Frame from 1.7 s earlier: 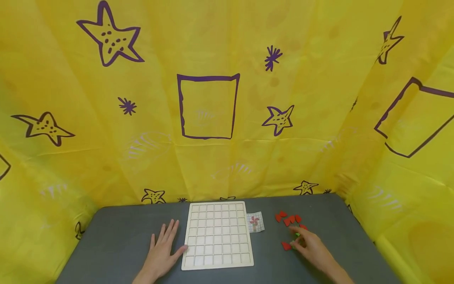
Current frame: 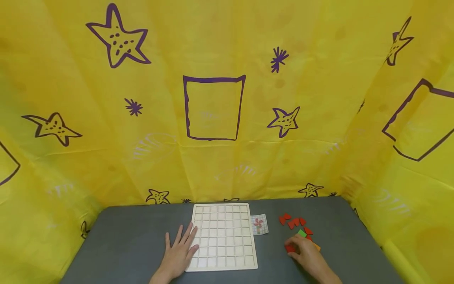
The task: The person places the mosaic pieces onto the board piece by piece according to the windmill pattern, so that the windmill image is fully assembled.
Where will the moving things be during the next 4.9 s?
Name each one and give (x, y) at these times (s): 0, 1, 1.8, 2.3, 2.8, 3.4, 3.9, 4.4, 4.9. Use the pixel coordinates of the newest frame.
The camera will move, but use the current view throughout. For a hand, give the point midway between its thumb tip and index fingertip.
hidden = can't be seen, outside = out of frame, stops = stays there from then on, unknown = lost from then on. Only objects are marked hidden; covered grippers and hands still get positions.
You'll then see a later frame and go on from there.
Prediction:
red quarter-circle mosaic piece: (289, 248) (284, 235) (270, 220) (257, 218) (243, 215) (231, 213) (224, 214) (222, 216) (221, 216)
right hand: (284, 255) (280, 238) (268, 222) (255, 218) (241, 214) (229, 212) (222, 213) (219, 215) (219, 216)

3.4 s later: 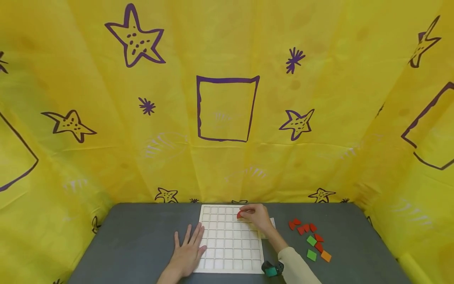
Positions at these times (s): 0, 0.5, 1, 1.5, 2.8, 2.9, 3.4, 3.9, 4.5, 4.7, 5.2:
red quarter-circle mosaic piece: (240, 215) (232, 216) (230, 218) stops
right hand: (238, 214) (230, 215) (227, 217) (227, 217) (239, 208) (241, 208) (256, 207) (269, 210) (287, 219) (290, 222) (293, 224)

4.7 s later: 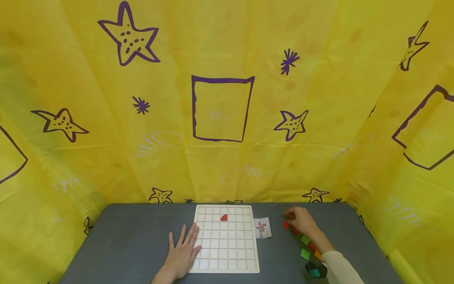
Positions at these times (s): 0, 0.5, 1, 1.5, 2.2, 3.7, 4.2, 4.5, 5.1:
red quarter-circle mosaic piece: hidden (290, 221) (290, 220) (290, 218) (287, 215) (268, 216) (258, 216) (251, 219) (241, 222)
right hand: (285, 221) (288, 223) (287, 222) (289, 222) (285, 217) (266, 216) (256, 216) (249, 220) (239, 223)

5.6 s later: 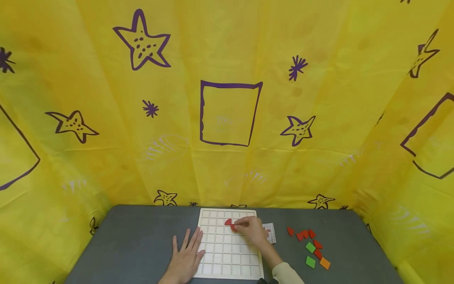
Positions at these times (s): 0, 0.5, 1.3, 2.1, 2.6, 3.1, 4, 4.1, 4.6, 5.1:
right hand: (232, 228) (227, 229) (226, 230) (227, 230) (225, 231) (233, 228) (260, 221) (263, 220) (276, 222) (285, 230)

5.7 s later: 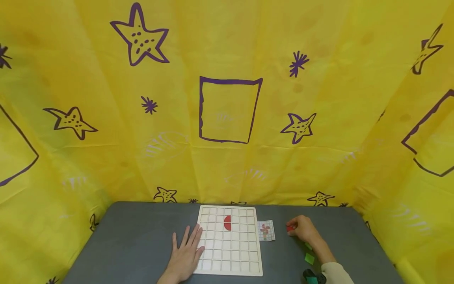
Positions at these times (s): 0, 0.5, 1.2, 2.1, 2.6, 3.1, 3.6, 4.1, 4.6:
red quarter-circle mosaic piece: (290, 228) (290, 229) (289, 224) (280, 218) (271, 217) (263, 216) (254, 221) (244, 223) (238, 225)
right hand: (286, 233) (286, 233) (286, 229) (276, 218) (266, 217) (258, 216) (251, 220) (242, 222) (236, 224)

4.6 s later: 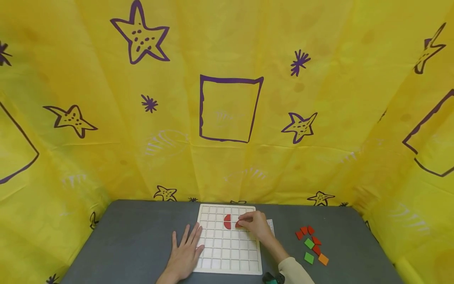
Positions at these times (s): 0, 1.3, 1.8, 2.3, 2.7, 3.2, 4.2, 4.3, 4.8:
right hand: (236, 223) (234, 228) (237, 220) (256, 217) (268, 218) (287, 225) (295, 238) stops

